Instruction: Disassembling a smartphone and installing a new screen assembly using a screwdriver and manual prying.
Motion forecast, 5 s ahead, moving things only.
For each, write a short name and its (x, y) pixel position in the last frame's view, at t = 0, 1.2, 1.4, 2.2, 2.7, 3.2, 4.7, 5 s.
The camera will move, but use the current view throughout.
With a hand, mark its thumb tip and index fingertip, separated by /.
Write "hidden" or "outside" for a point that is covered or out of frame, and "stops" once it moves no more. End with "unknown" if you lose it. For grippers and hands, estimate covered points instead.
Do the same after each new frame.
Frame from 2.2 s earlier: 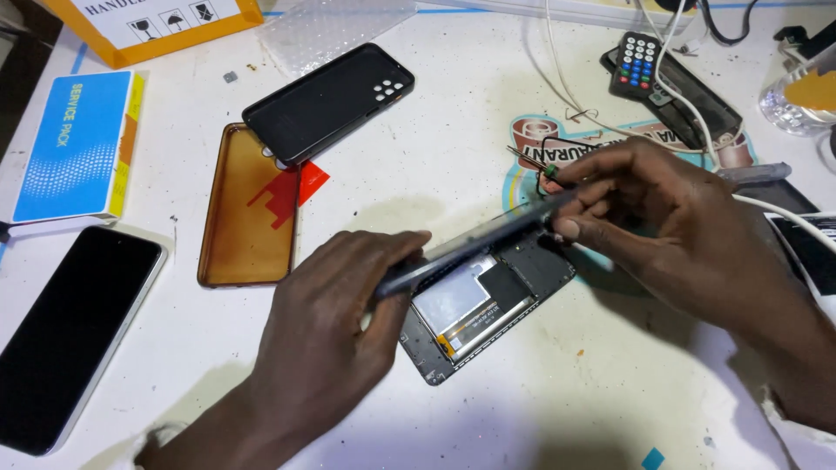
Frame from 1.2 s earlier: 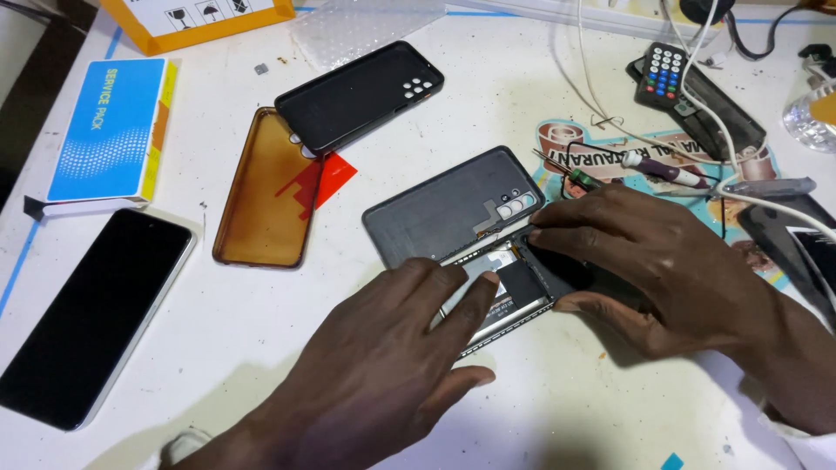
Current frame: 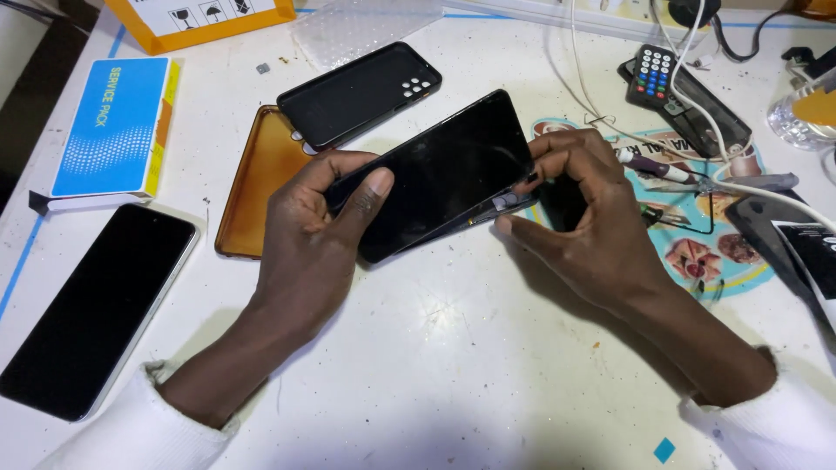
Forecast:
dark grey phone back cover: (481, 214) (481, 214) (481, 214) (457, 218) hidden hidden (562, 186) (532, 226)
black smartphone screen assembly: (431, 176) (425, 174) (429, 178) (453, 177) (456, 184) (455, 196) (562, 202) (542, 239)
left hand: (388, 175)/(393, 167) (384, 174)/(389, 170) (388, 177)/(392, 171) (419, 153)/(421, 159) (424, 170)/(426, 177) (453, 215)/(436, 158) (524, 292)/(508, 205) (514, 297)/(497, 247)
right hand: (501, 221)/(522, 191) (489, 232)/(490, 212) (501, 221)/(515, 209) (532, 213)/(566, 159) (527, 211)/(537, 197) (526, 213)/(534, 193) (543, 255)/(505, 198) (534, 275)/(504, 200)

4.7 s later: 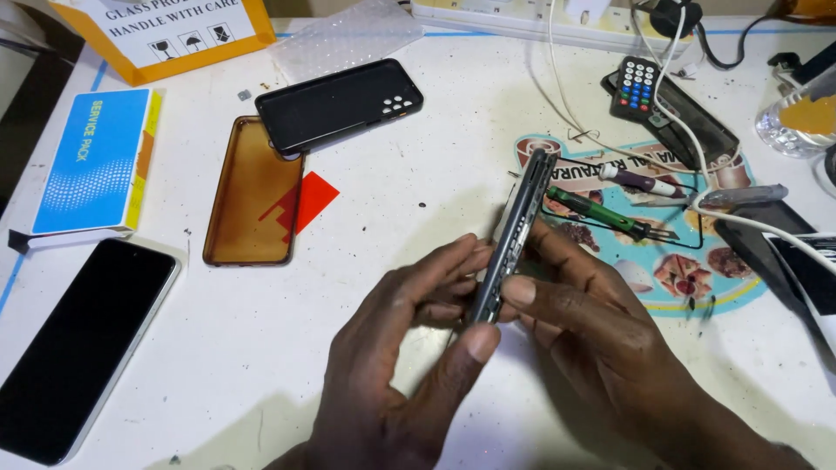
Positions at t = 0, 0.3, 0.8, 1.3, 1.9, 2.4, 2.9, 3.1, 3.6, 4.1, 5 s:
dark grey phone back cover: (507, 238) (487, 277) (470, 288) (480, 286) (476, 291) (472, 283) (477, 283) (488, 294) (487, 303) (485, 306) (482, 312)
black smartphone screen assembly: (520, 243) (504, 282) (496, 295) (506, 293) (505, 301) (514, 293) (517, 293) (518, 302) (509, 311) (473, 319) (495, 346)
left hand: (487, 334)/(473, 241) (480, 337)/(467, 281) (481, 369)/(471, 253) (485, 374)/(469, 249) (489, 389)/(477, 244) (469, 379)/(465, 233) (470, 378)/(472, 236) (488, 388)/(478, 244) (500, 395)/(485, 249) (441, 298)/(495, 296) (457, 351)/(484, 335)
right hand: (514, 288)/(478, 225) (501, 312)/(474, 230) (500, 305)/(497, 169) (509, 315)/(525, 167) (516, 296)/(519, 165) (539, 289)/(523, 155) (539, 292)/(526, 159) (536, 288)/(525, 170) (519, 297)/(513, 178) (542, 244)/(533, 240) (540, 300)/(508, 271)

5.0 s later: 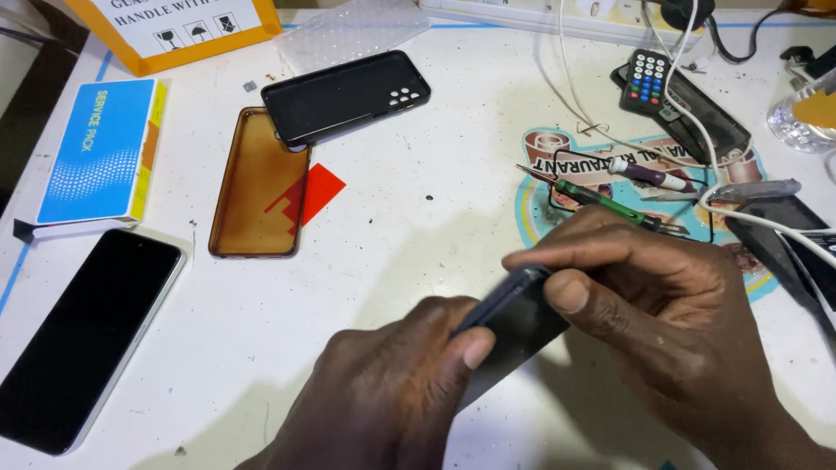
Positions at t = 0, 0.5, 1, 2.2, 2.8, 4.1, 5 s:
dark grey phone back cover: (496, 302) (526, 323) (484, 298) (474, 352) (495, 372) (525, 360) (494, 333)
black smartphone screen assembly: (509, 337) (522, 338) (485, 306) hidden hidden hidden hidden
left hand: (473, 340)/(498, 326) (496, 360)/(505, 323) (453, 332)/(456, 300) (480, 385)/(485, 315) (512, 388)/(495, 323) (492, 392)/(484, 331) (465, 354)/(464, 354)
right hand: (556, 290)/(521, 262) (531, 334)/(509, 306) (514, 298)/(510, 270) (514, 338)/(522, 312) (509, 371)/(505, 333) (576, 385)/(557, 304) (503, 335)/(502, 310)

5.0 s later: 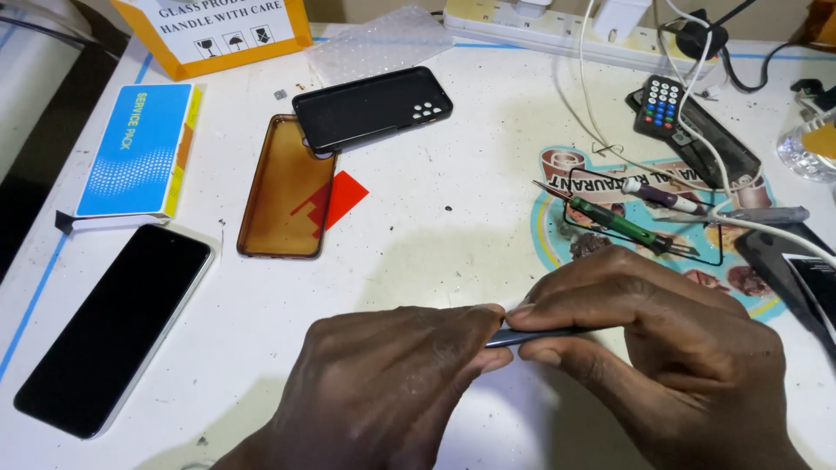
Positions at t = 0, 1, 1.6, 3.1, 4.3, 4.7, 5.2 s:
dark grey phone back cover: (520, 337) (505, 315) (472, 296) hidden hidden hidden hidden
black smartphone screen assembly: hidden hidden (485, 330) (523, 306) (522, 329) (528, 345) (528, 346)
left hand: (498, 353)/(494, 354) (480, 343)/(485, 300) (467, 312)/(470, 288) (455, 293)/(473, 266) (482, 322)/(480, 367) (497, 349)/(456, 403) (490, 335)/(476, 378)
right hand: (526, 340)/(526, 317) (551, 317)/(559, 300) (536, 317)/(507, 293) (578, 295)/(578, 272) (603, 236)/(582, 230) (531, 293)/(547, 265) (546, 261)/(527, 247)

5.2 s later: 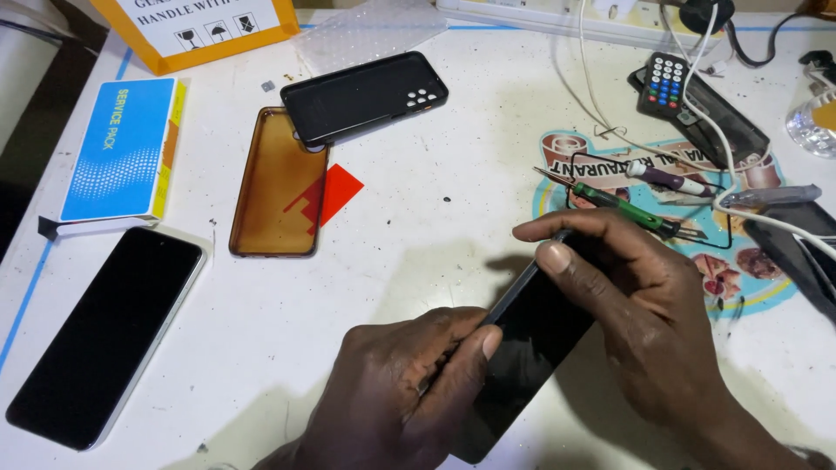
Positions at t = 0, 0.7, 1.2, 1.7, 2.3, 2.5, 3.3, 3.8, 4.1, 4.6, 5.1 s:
black smartphone screen assembly: (529, 345) (501, 284) (528, 271) (535, 238) (532, 205) (504, 186) (466, 189) (479, 199) (488, 210) (477, 197) (505, 297)
left hand: (488, 335)/(475, 379) (464, 249)/(467, 249) (515, 227)/(515, 228) (502, 196)/(514, 230) (493, 183)/(516, 200) (501, 193)/(491, 185) (523, 199)/(481, 170) (529, 211)/(489, 177) (536, 220)/(504, 181) (529, 198)/(500, 178) (586, 269)/(566, 227)
right hand: (545, 254)/(525, 240) (547, 250)/(549, 246) (563, 214)/(565, 230) (596, 181)/(582, 178) (579, 193)/(565, 234) (525, 245)/(548, 234) (493, 293)/(509, 268) (519, 282)/(509, 276) (529, 273)/(535, 259) (514, 271)/(529, 279) (578, 222)/(575, 206)

